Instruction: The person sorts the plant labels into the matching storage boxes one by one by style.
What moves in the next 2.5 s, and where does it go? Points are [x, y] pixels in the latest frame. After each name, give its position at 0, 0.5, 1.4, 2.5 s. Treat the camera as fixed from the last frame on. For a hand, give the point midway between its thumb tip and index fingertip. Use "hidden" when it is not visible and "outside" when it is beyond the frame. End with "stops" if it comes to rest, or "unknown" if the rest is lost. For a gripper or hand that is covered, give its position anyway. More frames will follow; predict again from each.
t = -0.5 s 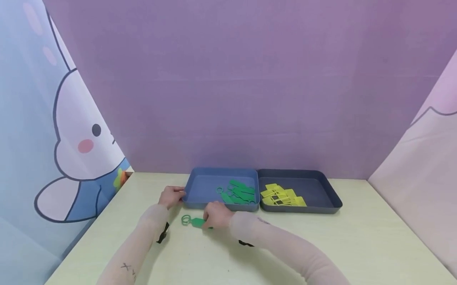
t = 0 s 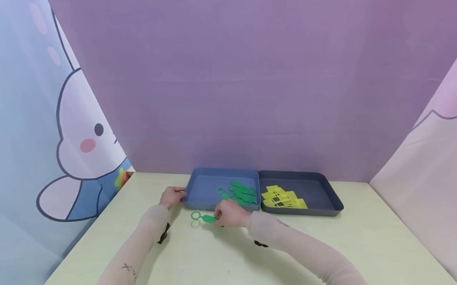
green plant label with ring: [207, 219] [221, 200] [231, 187] [231, 191]
right hand: [211, 223] [224, 205] [232, 194] [235, 197]

